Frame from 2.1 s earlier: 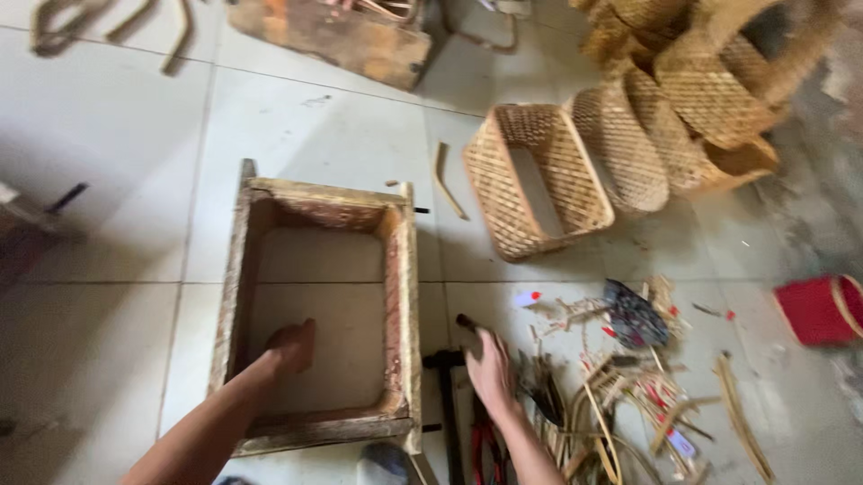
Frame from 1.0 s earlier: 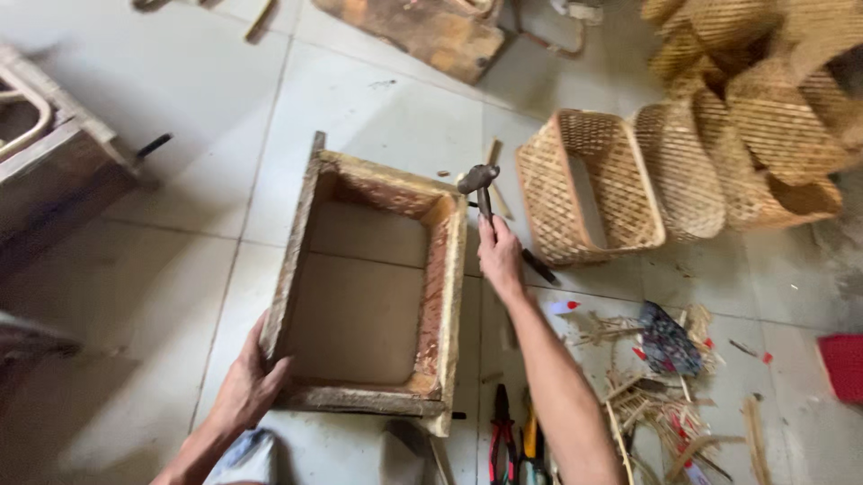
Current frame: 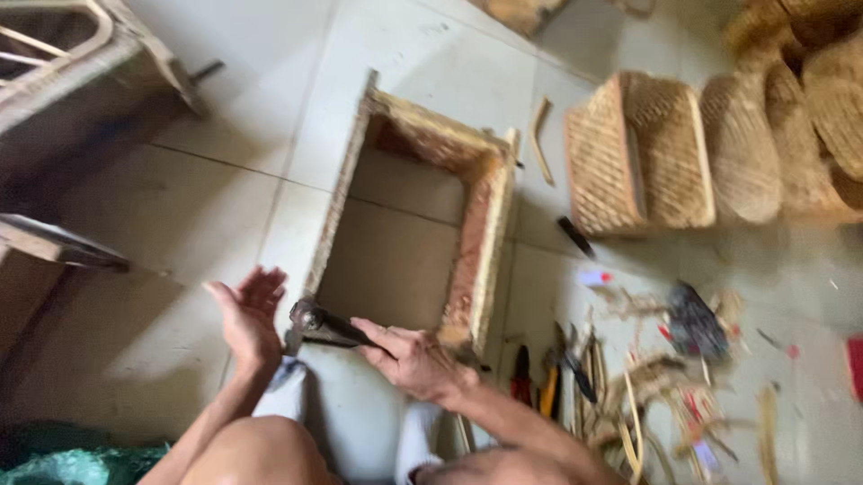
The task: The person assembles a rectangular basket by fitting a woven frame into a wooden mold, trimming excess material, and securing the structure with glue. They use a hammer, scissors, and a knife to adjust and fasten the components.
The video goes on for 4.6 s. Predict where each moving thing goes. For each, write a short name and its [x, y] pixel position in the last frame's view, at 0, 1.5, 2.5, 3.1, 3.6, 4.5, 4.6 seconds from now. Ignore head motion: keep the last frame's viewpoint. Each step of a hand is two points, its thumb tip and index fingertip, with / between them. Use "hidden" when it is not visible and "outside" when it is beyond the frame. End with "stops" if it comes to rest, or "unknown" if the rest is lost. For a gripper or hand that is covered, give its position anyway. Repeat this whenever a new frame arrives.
wooden rectangular mold: [407, 226] [424, 251] [407, 231] [408, 226] stops
black hammer: [340, 331] [508, 342] [501, 352] stops
left hand: [207, 290]/[263, 269] [359, 360]/[348, 320] [313, 403]/[310, 389] [351, 390]/[348, 365] [366, 347]/[354, 324] [364, 348]/[355, 317] [364, 349]/[357, 314]
right hand: [363, 354]/[355, 319] [510, 356]/[516, 349] [472, 305]/[486, 284] [458, 433]/[463, 404] [442, 400]/[443, 389] [501, 419]/[518, 445] [506, 395]/[520, 421]

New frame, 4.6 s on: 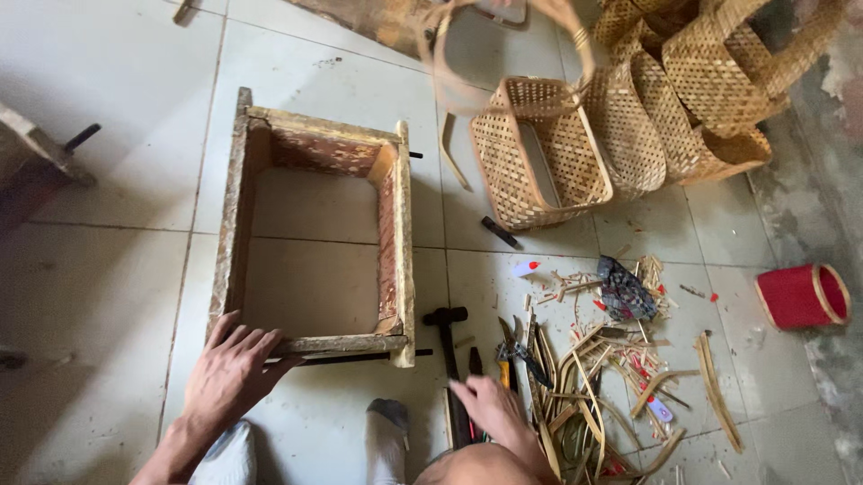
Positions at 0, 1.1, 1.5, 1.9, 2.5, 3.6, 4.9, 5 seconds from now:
wooden rectangular mold: [316, 234] [299, 251] [296, 252] [306, 240] [314, 213] [314, 213] [307, 210] [306, 213]
rattan hoop with bindings: [506, 40] [492, 39] [475, 38] [492, 14] [321, 32] outside [211, 35] [219, 54]
left hand: [296, 360]/[285, 329] [264, 351]/[263, 321] [266, 347]/[269, 318] [267, 340]/[271, 309] [275, 289]/[257, 224] [292, 345]/[281, 292] [284, 348]/[271, 323] [281, 352]/[271, 332]
right hand: [456, 385]/[473, 407] [474, 116]/[461, 146] [456, 117]/[447, 139] [487, 107]/[474, 118] [448, 152]/[455, 174] [446, 212]/[456, 232] [386, 200]/[398, 203] [382, 204]/[395, 206]

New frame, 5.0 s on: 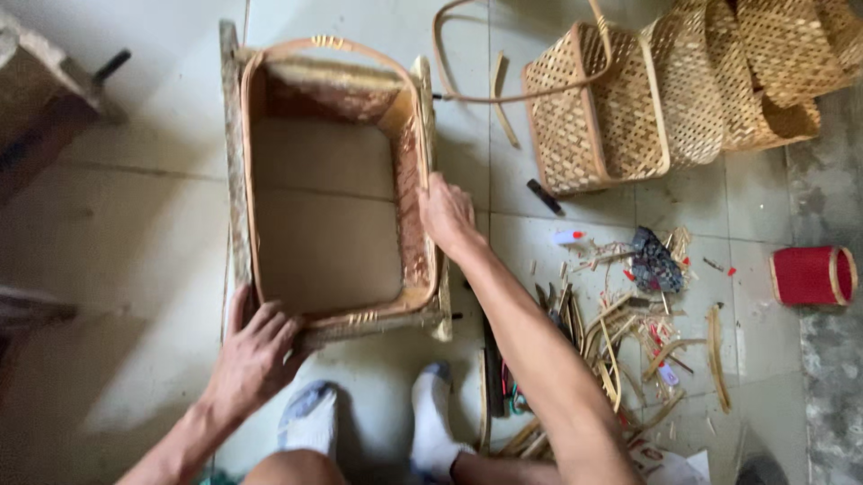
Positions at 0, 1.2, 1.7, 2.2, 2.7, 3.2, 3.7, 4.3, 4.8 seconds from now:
wooden rectangular mold: [337, 193] [335, 207] [331, 198] [331, 198] [332, 193] [322, 217] [318, 210] stops
rattan hoop with bindings: [340, 182] [336, 198] [336, 201] [336, 202] [339, 200] [320, 221] [317, 215] stops
left hand: [309, 345]/[299, 324] [270, 354]/[284, 325] [293, 304]/[286, 266] [238, 86]/[207, 40] [227, 79]/[217, 76] [243, 92]/[191, 53] [370, 89]/[366, 78] [359, 93]/[368, 77] [334, 86]/[350, 61]
right hand: [417, 185]/[429, 188] [408, 203]/[423, 198] [314, 59]/[330, 60] [305, 64]/[325, 70] [304, 70]/[316, 77] [395, 126]/[415, 106] [406, 151]/[420, 115] [392, 150]/[395, 141] [387, 153]/[408, 121]

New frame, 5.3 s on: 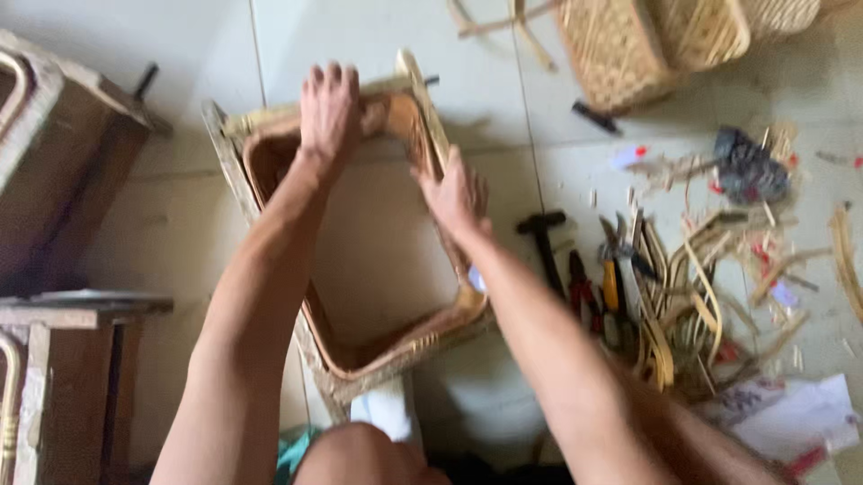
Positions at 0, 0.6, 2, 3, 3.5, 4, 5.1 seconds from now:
wooden rectangular mold: [359, 237] [359, 254] [357, 239] [364, 253] [385, 256] [371, 254] [355, 236]
rattan hoop with bindings: [361, 242] [362, 254] [360, 244] [367, 256] [384, 256] [372, 256] [355, 240]
left hand: [340, 115]/[343, 85] [334, 128]/[335, 101] [356, 122]/[335, 103] [372, 413]/[366, 378] [296, 185]/[265, 179] [448, 248]/[465, 207] [446, 207]/[473, 164]
right hand: [406, 176]/[449, 151] [416, 180]/[444, 148] [420, 159]/[417, 115] [410, 194]/[453, 161] [275, 271]/[281, 260] [284, 283]/[283, 286] [390, 224]/[391, 229]

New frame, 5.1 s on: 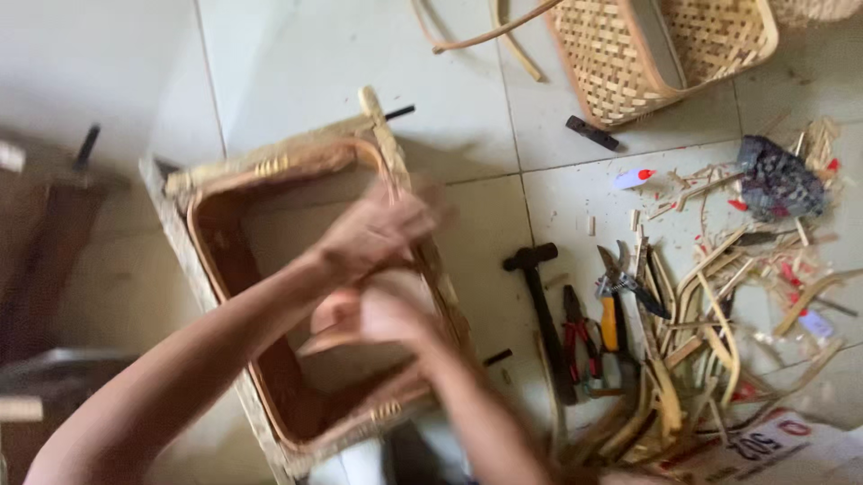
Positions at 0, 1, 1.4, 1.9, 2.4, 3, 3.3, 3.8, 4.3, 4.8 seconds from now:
wooden rectangular mold: [318, 286] [338, 293] [327, 306] stops
rattan hoop with bindings: [318, 290] [338, 295] [329, 307] stops
green-handled scissors: [632, 383] [632, 383] [632, 383] [632, 383] [632, 383] [632, 383] [628, 387] [653, 424] [476, 240] [414, 181]
thin rattan offcut strips: hidden hidden hidden hidden hidden hidden hidden [405, 229] [407, 205] [400, 199]
left hand: [416, 257]/[446, 208] [239, 287]/[182, 259] [384, 232]/[389, 224] [398, 225]/[400, 229] [370, 194]/[395, 213] [370, 209]/[374, 195] [379, 189]/[385, 190] [394, 198]/[385, 203] [399, 190]/[402, 192] [394, 191]/[398, 193]
right hand: [356, 274]/[363, 272] [392, 255]/[437, 217] [554, 409]/[558, 366] [578, 455]/[572, 435] [595, 458]/[596, 439] [610, 398]/[638, 380] [604, 403]/[629, 383] [640, 424]/[648, 423] [450, 233]/[488, 247] [381, 172]/[448, 198]

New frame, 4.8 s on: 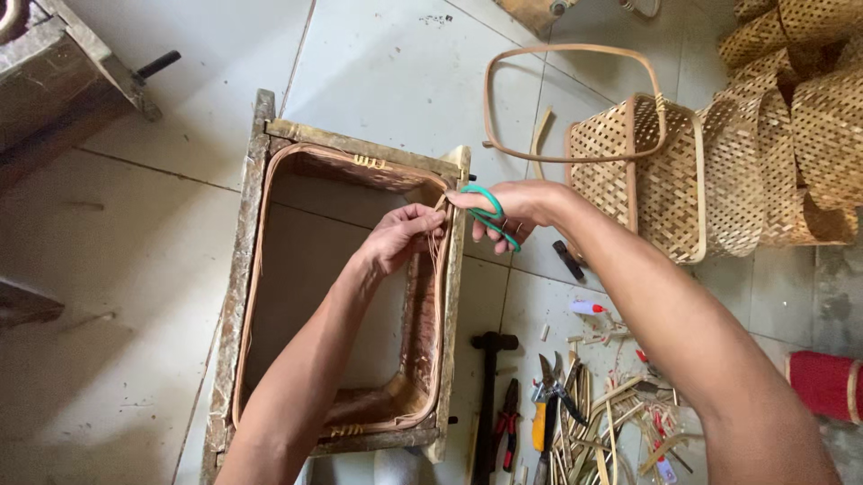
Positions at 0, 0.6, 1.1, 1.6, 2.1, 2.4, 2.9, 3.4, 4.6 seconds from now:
green-handled scissors: [480, 213] [492, 286] [490, 289] [482, 316] [507, 475] [498, 447] [479, 406] [521, 438] [519, 460]
thin rattan offcut strips: [437, 222] [417, 225] [381, 258] [264, 246] hidden hidden hidden hidden hidden
left hand: [437, 214]/[436, 217] [421, 220]/[413, 227] [388, 255]/[381, 262] [282, 260]/[278, 261] [416, 401]/[400, 405] [413, 392]/[396, 399] [414, 391]/[417, 391] [392, 349]/[378, 369] [437, 365]/[435, 373]
right hand: [451, 195]/[484, 237] [503, 301]/[514, 267] [510, 281]/[512, 271] [483, 311]/[496, 304] [486, 471]/[514, 453] [493, 445]/[511, 416] [491, 403]/[500, 396] [513, 426]/[532, 422] [495, 441]/[499, 458]

